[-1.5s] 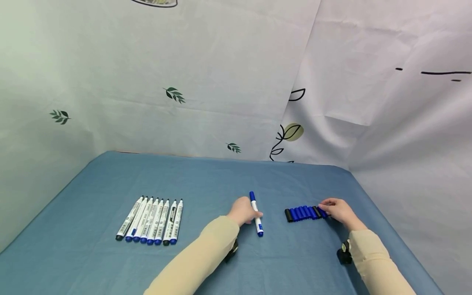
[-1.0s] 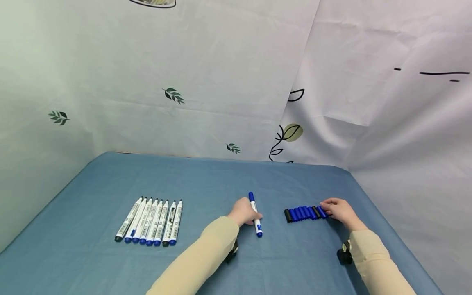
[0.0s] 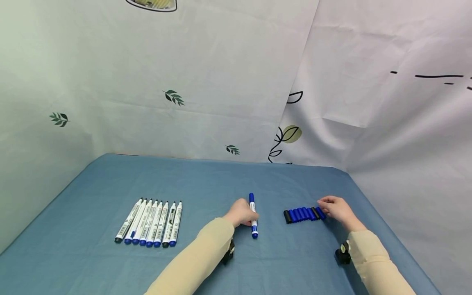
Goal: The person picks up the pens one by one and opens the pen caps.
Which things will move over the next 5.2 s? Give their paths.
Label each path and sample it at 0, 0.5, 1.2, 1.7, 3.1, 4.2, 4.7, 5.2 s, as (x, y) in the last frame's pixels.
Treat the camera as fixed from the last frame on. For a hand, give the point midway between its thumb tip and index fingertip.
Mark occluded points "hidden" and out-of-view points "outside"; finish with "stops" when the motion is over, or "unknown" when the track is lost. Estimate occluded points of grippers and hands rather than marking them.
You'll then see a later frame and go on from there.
white marker pen with blue end: (254, 219) (253, 219) (248, 218) (245, 224) (232, 239) (230, 234) (230, 236) (190, 227)
blue pen cap: (251, 197) (255, 196) (257, 195) (260, 202) (256, 227) (249, 229) (250, 229) (281, 208)
left hand: (251, 220) (251, 218) (248, 216) (247, 222) (229, 237) (229, 243) (229, 247) (195, 231)
right hand: (318, 205) (309, 202) (285, 205) (270, 209) (251, 232) (244, 238) (243, 233) unknown

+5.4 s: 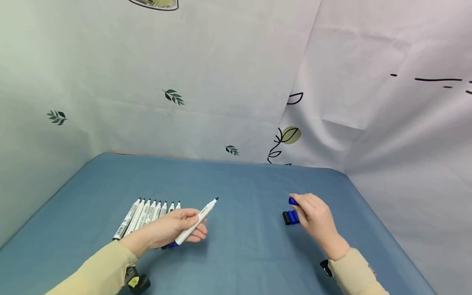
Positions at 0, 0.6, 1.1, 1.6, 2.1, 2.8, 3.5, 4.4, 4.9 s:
white marker pen with blue end: (195, 224) (188, 220) (183, 221) (182, 222) (183, 222) (181, 225) stops
blue pen cap: (294, 201) (290, 208) (286, 210) (285, 211) (284, 211) (284, 211) (288, 212) (294, 213) (317, 203)
left hand: (198, 224) (189, 219) (180, 221) (176, 223) (177, 224) (175, 223) (179, 219) (188, 217) (198, 210)
right hand: (289, 202) (282, 208) (279, 212) (277, 213) (276, 213) (277, 213) (281, 213) (289, 213) (313, 203)

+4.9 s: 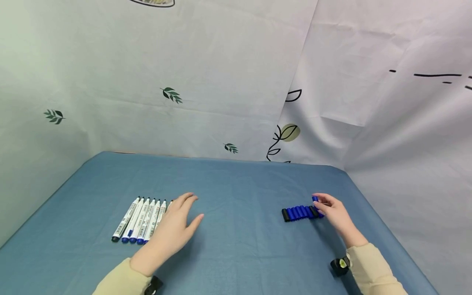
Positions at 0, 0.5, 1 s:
blue pen cap: (316, 201) (328, 205) (324, 208)
right hand: (312, 200) (326, 206) (322, 208)

